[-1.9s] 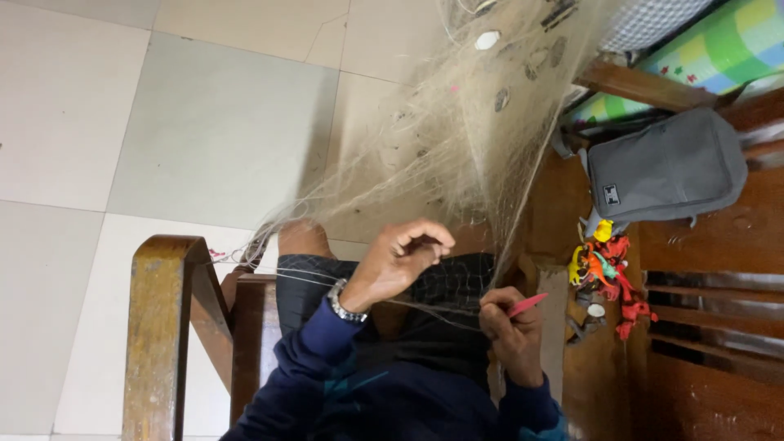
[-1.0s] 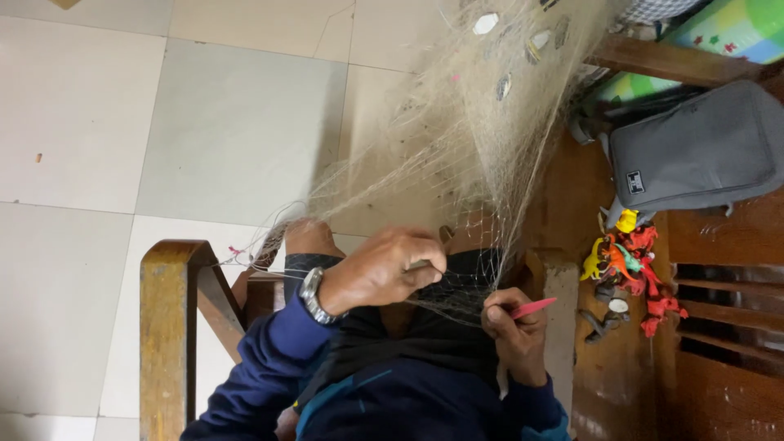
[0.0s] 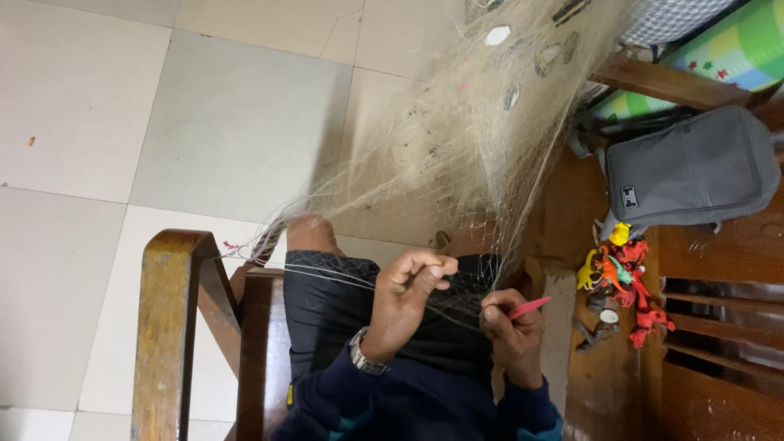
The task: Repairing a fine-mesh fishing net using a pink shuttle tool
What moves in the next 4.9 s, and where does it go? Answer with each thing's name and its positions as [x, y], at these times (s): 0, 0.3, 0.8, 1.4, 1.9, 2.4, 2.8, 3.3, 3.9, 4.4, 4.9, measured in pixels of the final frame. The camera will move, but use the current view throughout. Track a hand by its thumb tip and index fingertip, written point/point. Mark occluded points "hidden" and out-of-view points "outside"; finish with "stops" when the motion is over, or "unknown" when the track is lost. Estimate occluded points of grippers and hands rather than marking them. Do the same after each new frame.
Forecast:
pink netting shuttle: [523, 309] [517, 305] [492, 284] [452, 289] [427, 261] [451, 261] [500, 134] [451, 53] [398, 38] [337, 42] [381, 49]
fine-mesh fishing net: [480, 135] [475, 132] [460, 130] [462, 132] [459, 132] [449, 135] [452, 137] [433, 135] [422, 135] [409, 139] [419, 141]
left hand: [439, 268]/[444, 267] [432, 261]/[436, 266] [427, 271]/[430, 279] [441, 284]/[435, 286] [433, 281]/[432, 283] [430, 285]/[426, 291] [424, 278]/[422, 283] [410, 271]/[407, 280] [394, 257]/[392, 267] [389, 257]/[388, 264] [397, 262]/[397, 272]
right hand: [489, 306]/[485, 310] [482, 303]/[478, 308] [499, 297]/[487, 271] [461, 308]/[456, 286] [433, 272]/[434, 276] [452, 259]/[445, 253] [502, 125]/[489, 119] [450, 33]/[436, 28] [394, 6]/[378, 5] [333, 37]/[318, 39] [376, 47]/[361, 36]

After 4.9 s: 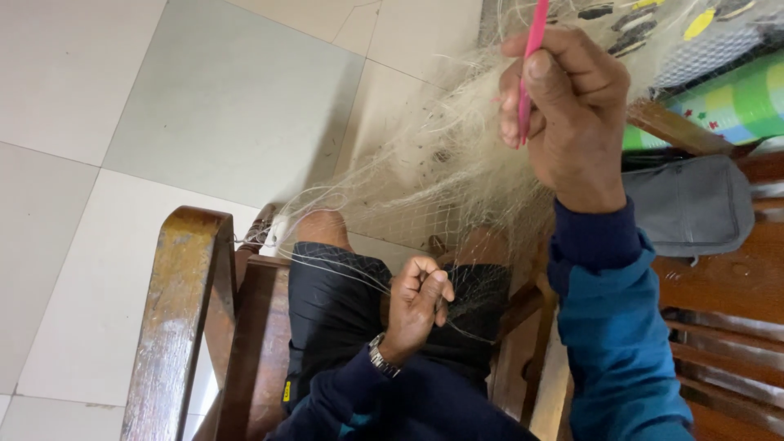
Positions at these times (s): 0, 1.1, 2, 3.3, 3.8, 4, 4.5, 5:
pink netting shuttle: [532, 67] [774, 278] [537, 302] [499, 269] [504, 237] [497, 233] [489, 241] [448, 281]
fine-mesh fishing net: [480, 153] [510, 155] [504, 152] [502, 155] [497, 154] stops
left hand: [441, 271]/[439, 281] [450, 281]/[446, 291] [449, 285]/[450, 294] [445, 286]/[443, 294] [439, 285]/[439, 292] [435, 283]/[433, 289] [434, 283]/[432, 290] [428, 274]/[431, 274]
right hand: [536, 66]/[505, 50] [742, 286]/[712, 270] [544, 312]/[534, 300] [544, 259]/[507, 263] [497, 251]/[477, 255] [499, 249]/[470, 255] [497, 254]/[466, 258] [448, 282]/[445, 287]

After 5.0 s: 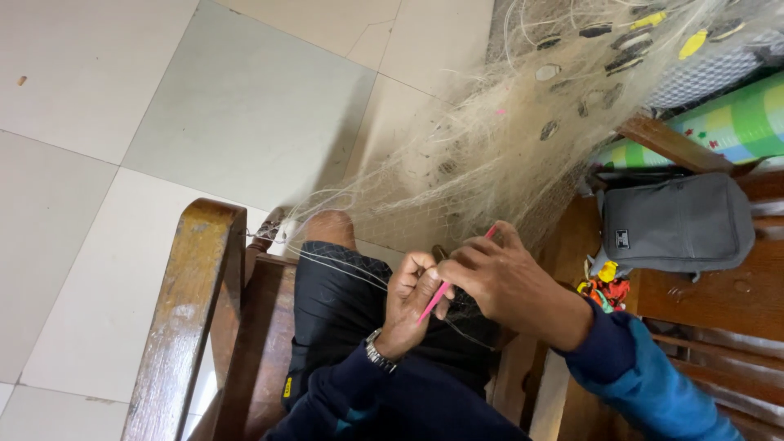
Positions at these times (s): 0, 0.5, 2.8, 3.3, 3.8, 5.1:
pink netting shuttle: [453, 277] [425, 301] hidden hidden outside [558, 290]
fine-mesh fishing net: [502, 154] [501, 155] [567, 157] [578, 162] [558, 163] [541, 160]
left hand: [434, 270]/[437, 270] [425, 262]/[429, 266] [463, 251]/[462, 244] [533, 269]/[542, 262] [511, 284]/[517, 268] [498, 272]/[508, 266]
right hand: [454, 278]/[450, 283] [432, 297]/[428, 290] unknown

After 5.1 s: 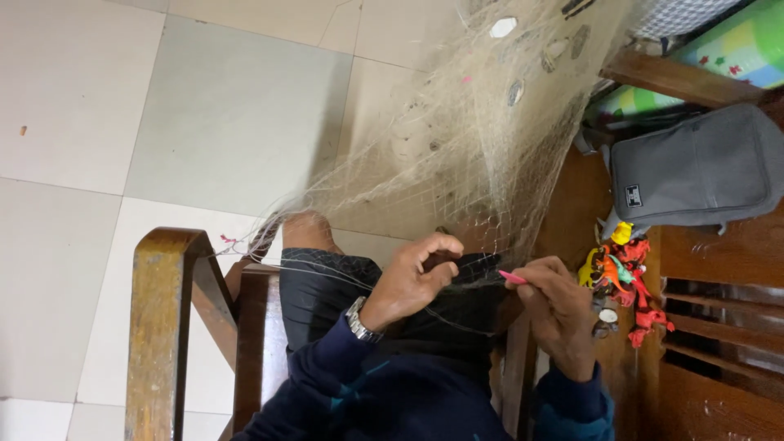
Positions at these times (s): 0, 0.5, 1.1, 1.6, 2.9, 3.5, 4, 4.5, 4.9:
pink netting shuttle: [514, 278] [537, 285] [583, 287] hidden [497, 240] [375, 266] [222, 325] [220, 360] [204, 361]
fine-mesh fishing net: [484, 135] [490, 132] [477, 134] [463, 138] [460, 132] [462, 136] [466, 136] stops
left hand: [454, 264]/[462, 257] [485, 250]/[475, 245] [455, 259]/[447, 254] [436, 269]/[430, 259] [477, 306]/[487, 300] [454, 279]/[454, 280] [424, 256]/[424, 252] [427, 255]/[429, 246] [435, 252]/[438, 248]
right hand: [521, 281]/[508, 280] [543, 291]/[527, 284] [565, 292]/[551, 292] outside [528, 237]/[533, 255] [396, 266]/[392, 264] [248, 308]/[243, 312] [256, 339]/[245, 343] [240, 329]/[225, 341]

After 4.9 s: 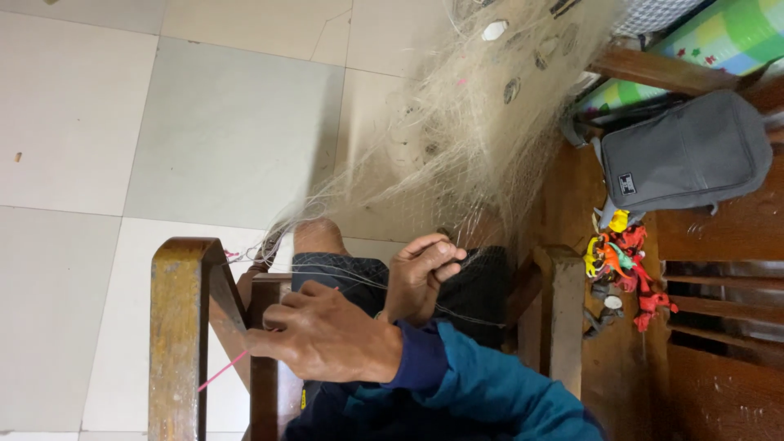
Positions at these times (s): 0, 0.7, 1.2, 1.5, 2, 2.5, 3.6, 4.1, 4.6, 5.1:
pink netting shuttle: [235, 361] [241, 357] [479, 222] [479, 254] [445, 233] hidden [489, 233] hidden hidden hidden
left hand: [449, 245]/[451, 241] [448, 243]/[453, 250] [445, 252]/[448, 251] [445, 253]/[447, 250] [464, 251]/[462, 248] [459, 257]/[457, 259] [430, 231]/[445, 248] [440, 243]/[453, 252] [442, 264]/[434, 265] [471, 264]/[472, 260]
right hand: [268, 329]/[255, 340] [260, 343]/[261, 334] [499, 223]/[491, 213] [498, 256]/[492, 243] [461, 243]/[459, 225] outside [507, 224]/[496, 227] [354, 424]/[347, 421] [310, 435]/outside [371, 440]/[348, 413]

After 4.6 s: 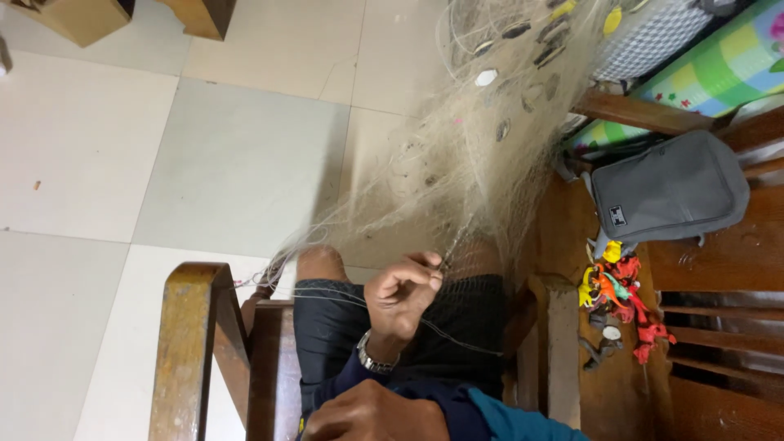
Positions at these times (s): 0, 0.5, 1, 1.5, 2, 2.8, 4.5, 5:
pink netting shuttle: hidden hidden [524, 242] [479, 259] [378, 279] [307, 349] [313, 335] [468, 273]
left hand: [436, 282]/[429, 282] [464, 283]/[465, 280] [495, 306]/[497, 299] [501, 295]/[500, 297] [463, 288]/[462, 295] [439, 281]/[440, 273] [435, 265]/[431, 260] [444, 271]/[445, 272]
right hand: [312, 438]/outside [369, 433]/[348, 411] [557, 247]/[541, 238] [499, 256]/[505, 262] [398, 271]/[393, 272] [329, 345]/[323, 340] [371, 315]/[365, 301] [486, 275]/[477, 265]

